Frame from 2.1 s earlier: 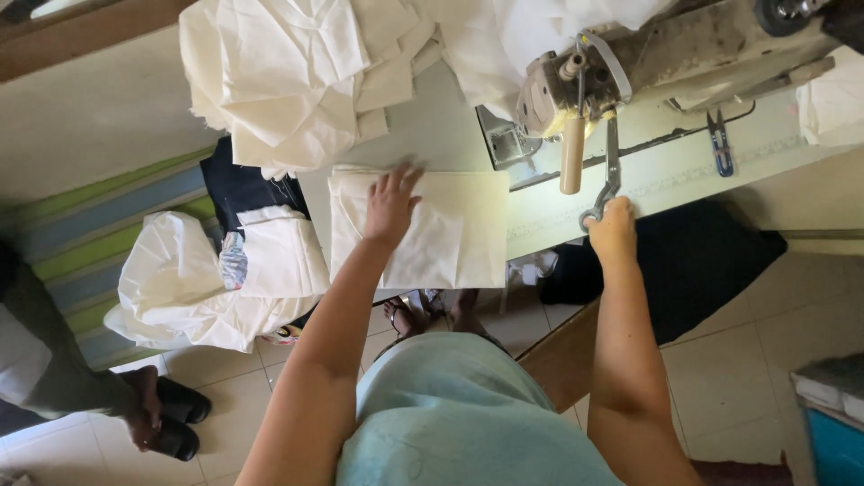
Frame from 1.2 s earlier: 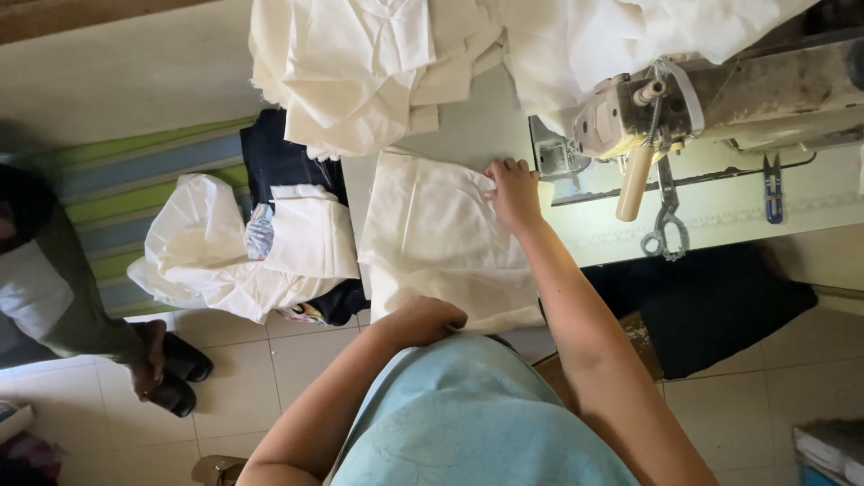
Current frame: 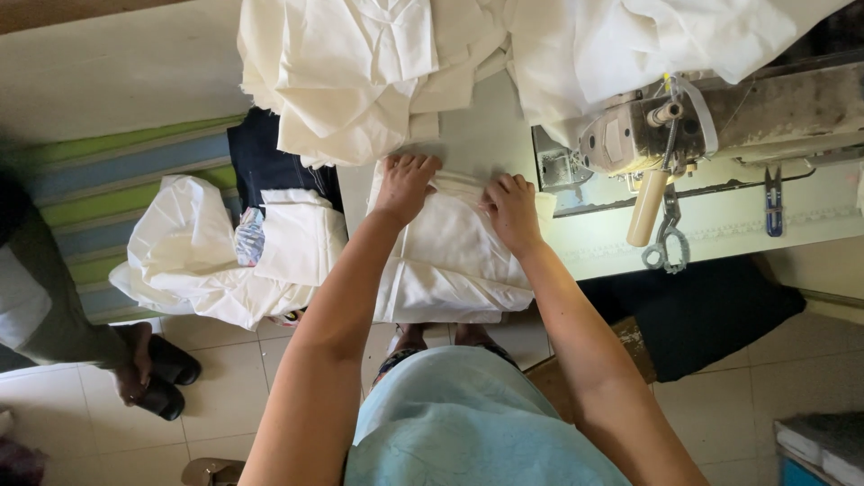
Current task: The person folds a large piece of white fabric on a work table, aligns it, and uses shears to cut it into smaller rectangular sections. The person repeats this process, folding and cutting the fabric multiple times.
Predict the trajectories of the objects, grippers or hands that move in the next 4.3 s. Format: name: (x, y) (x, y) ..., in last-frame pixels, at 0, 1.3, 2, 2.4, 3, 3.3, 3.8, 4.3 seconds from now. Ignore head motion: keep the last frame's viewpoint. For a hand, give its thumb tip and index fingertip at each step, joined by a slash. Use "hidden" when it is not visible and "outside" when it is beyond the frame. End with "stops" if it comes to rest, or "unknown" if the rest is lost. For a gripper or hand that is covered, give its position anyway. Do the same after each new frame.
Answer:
folded white fabric piece: (452, 246) (453, 245) (437, 253) (518, 130) (445, 223) (452, 230) (459, 237) (443, 237)
left hand: (433, 192)/(434, 173) (436, 191)/(442, 174) (376, 197)/(379, 168) (174, 121)/(189, 62) (337, 270)/(342, 262) (372, 250)/(344, 230) (364, 269)/(349, 257) (351, 265)/(334, 261)
right hand: (478, 209)/(488, 201) (479, 203)/(486, 193) (515, 213)/(532, 212) unknown

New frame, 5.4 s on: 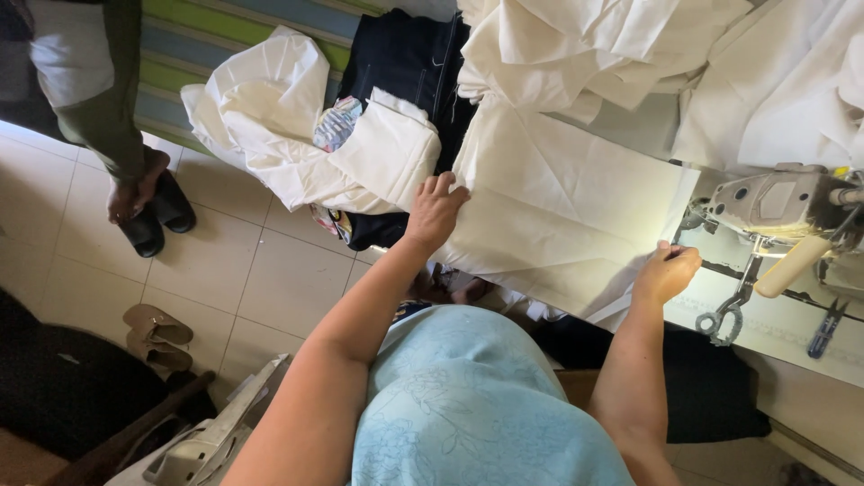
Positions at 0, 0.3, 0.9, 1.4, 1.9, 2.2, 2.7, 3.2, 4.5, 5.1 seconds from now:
left hand: (469, 198)/(464, 195) (464, 192)/(452, 183) (467, 190)/(458, 190) (465, 191)/(455, 189) (466, 194)/(455, 187) (463, 194)/(456, 188) (460, 192)/(453, 184) (460, 195)/(462, 177) (462, 198)/(469, 175) (460, 195)/(469, 173)
right hand: (663, 243)/(672, 252) (663, 243)/(674, 255) (677, 248)/(682, 258) (680, 254)/(684, 258) (666, 260)/(687, 261) (686, 266)/(674, 261) (666, 270)/(668, 259) (676, 259)/(671, 261) (555, 161)/(566, 163) (567, 142)/(581, 142)

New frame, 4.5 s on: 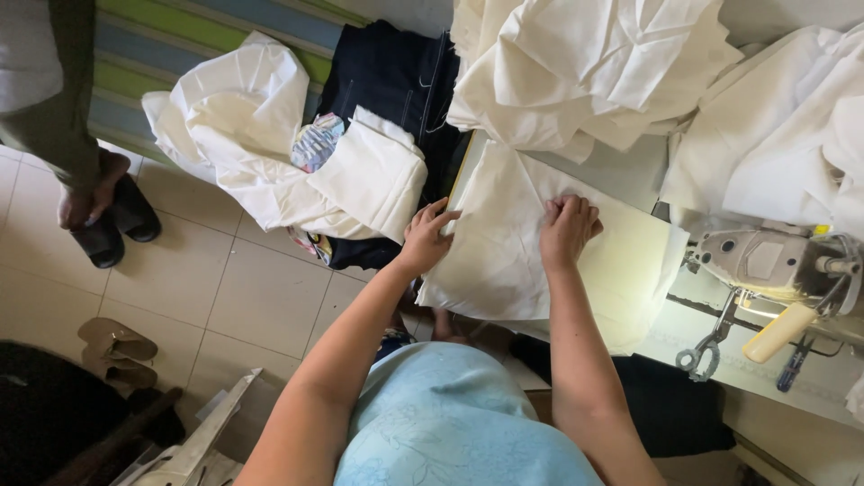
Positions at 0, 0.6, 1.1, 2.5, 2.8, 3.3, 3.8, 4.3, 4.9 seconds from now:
folded white fabric piece: (543, 246) (551, 244) (547, 243) (550, 247) (551, 245) (559, 249) (562, 251) (559, 251) (555, 234)
left hand: (451, 237)/(460, 214) (450, 235)/(460, 213) (450, 236)/(459, 212) (477, 191)/(485, 165) (460, 179)/(469, 158) (469, 202)/(475, 192) (468, 209)/(483, 187) (497, 233)/(510, 207) (526, 227)/(542, 199)
right hand: (546, 202)/(558, 205) (559, 184)/(573, 185) (555, 183)/(573, 186) (533, 194)/(548, 170) (533, 194)/(546, 168) (536, 195)/(549, 167) (480, 189)/(494, 159) (502, 214)/(525, 183) (507, 250)/(520, 223)

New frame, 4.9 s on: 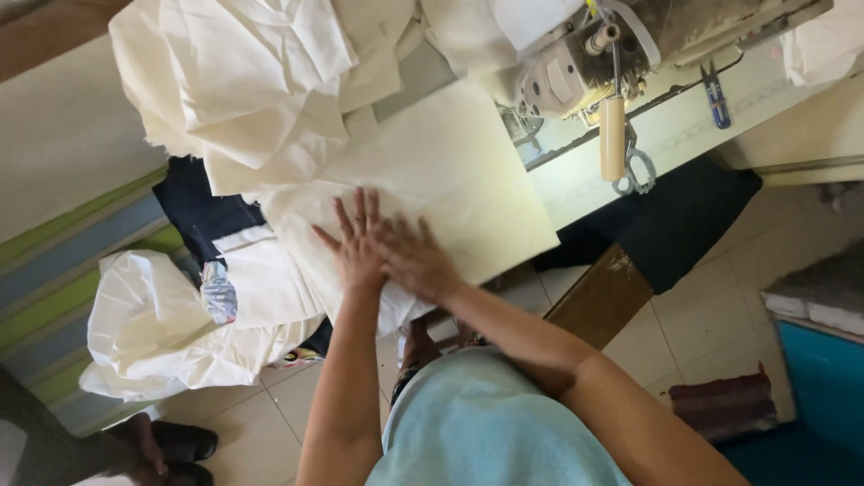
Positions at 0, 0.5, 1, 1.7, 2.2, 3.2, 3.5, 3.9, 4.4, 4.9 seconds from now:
folded white fabric piece: (412, 209) (422, 212) (433, 197) (400, 231) (455, 212) (444, 202) (443, 202) (446, 200) (447, 200) (443, 187)
left hand: (388, 226)/(376, 195) (403, 235)/(387, 200) (343, 263)/(317, 241) (326, 286)/(311, 276) (406, 219)/(402, 198) (416, 237)/(389, 207) (420, 235)/(397, 203) (445, 220)/(437, 187) (471, 148)/(471, 112) (442, 205)/(436, 173)
right hand: (388, 260)/(376, 231) (397, 249)/(388, 225) (454, 191)/(445, 160) (425, 229)/(414, 200) (495, 210)/(491, 214) (496, 240)/(522, 246) (496, 244)/(522, 248) (500, 240)/(511, 231) (500, 229)/(494, 225) (497, 238)/(489, 220)

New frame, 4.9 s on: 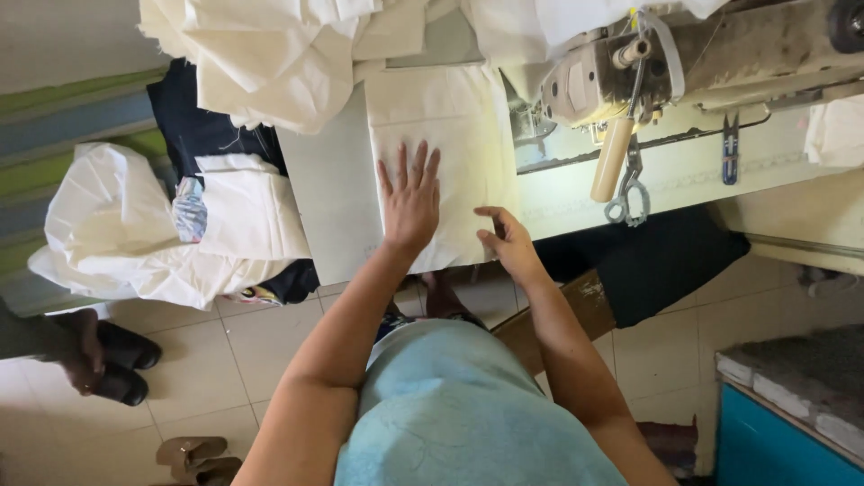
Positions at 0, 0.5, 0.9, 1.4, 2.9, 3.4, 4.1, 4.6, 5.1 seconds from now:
large metal shears: (632, 180) (632, 180) (624, 189) (553, 288) (497, 290) (490, 279) (486, 255) (476, 242) (477, 236)
folded white fabric piece: (443, 165) (439, 165) (439, 165) (439, 165) (440, 176) (439, 190) (438, 203) (433, 202) (428, 202)
left hand: (436, 182)/(439, 149) (456, 188)/(450, 153) (450, 184)/(444, 149) (482, 212)/(486, 176) (479, 224)/(478, 189) (476, 240)/(473, 204) (463, 187)/(463, 150) (465, 200)/(460, 161) (467, 182)/(468, 148)
right hand: (482, 231)/(479, 211) (582, 207)/(587, 195) (606, 213)/(619, 204) (543, 329)/(539, 329) (479, 325)/(496, 332) (476, 315)/(493, 323) (474, 288)/(481, 295) (465, 275)/(476, 295) (471, 267)/(477, 281)

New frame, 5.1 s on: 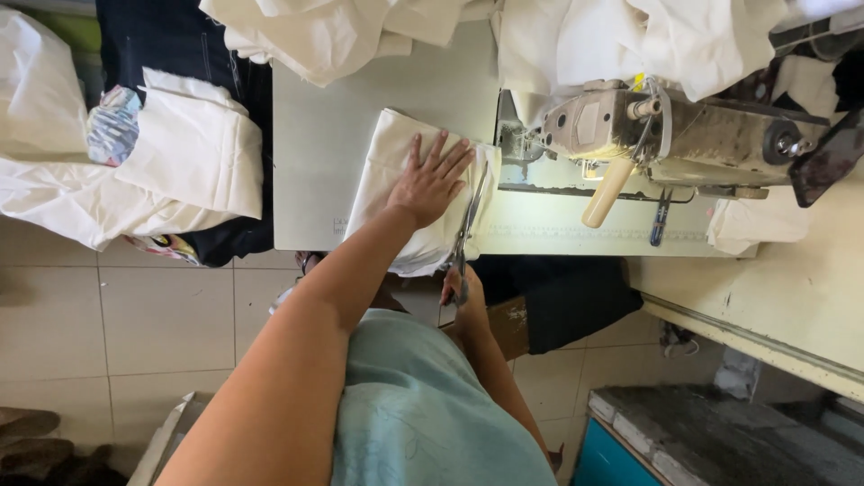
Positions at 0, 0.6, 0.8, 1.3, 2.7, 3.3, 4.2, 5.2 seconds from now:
large metal shears: (464, 238) (464, 232) (464, 229) (460, 232) (623, 209) (638, 210) stops
folded white fabric piece: (421, 193) (412, 199) (408, 200) (402, 209) outside hidden hidden hidden
long crumpled white fabric: (99, 171) (99, 171) (99, 171) (99, 171) (99, 171) (99, 171) outside (240, 181)
left hand: (464, 185)/(474, 152) (464, 199)/(471, 164) (461, 204)/(469, 169) (455, 219)/(464, 183) outside (152, 172)/(133, 158) (188, 136)/(191, 118) (381, 207)/(410, 205)
right hand: (447, 267)/(447, 283) (448, 256)/(448, 273) (443, 258)/(448, 272) (439, 262)/(445, 276) (611, 242)/(619, 228) (428, 222)/(433, 199) (341, 144)/(319, 131) (452, 230)/(459, 230)

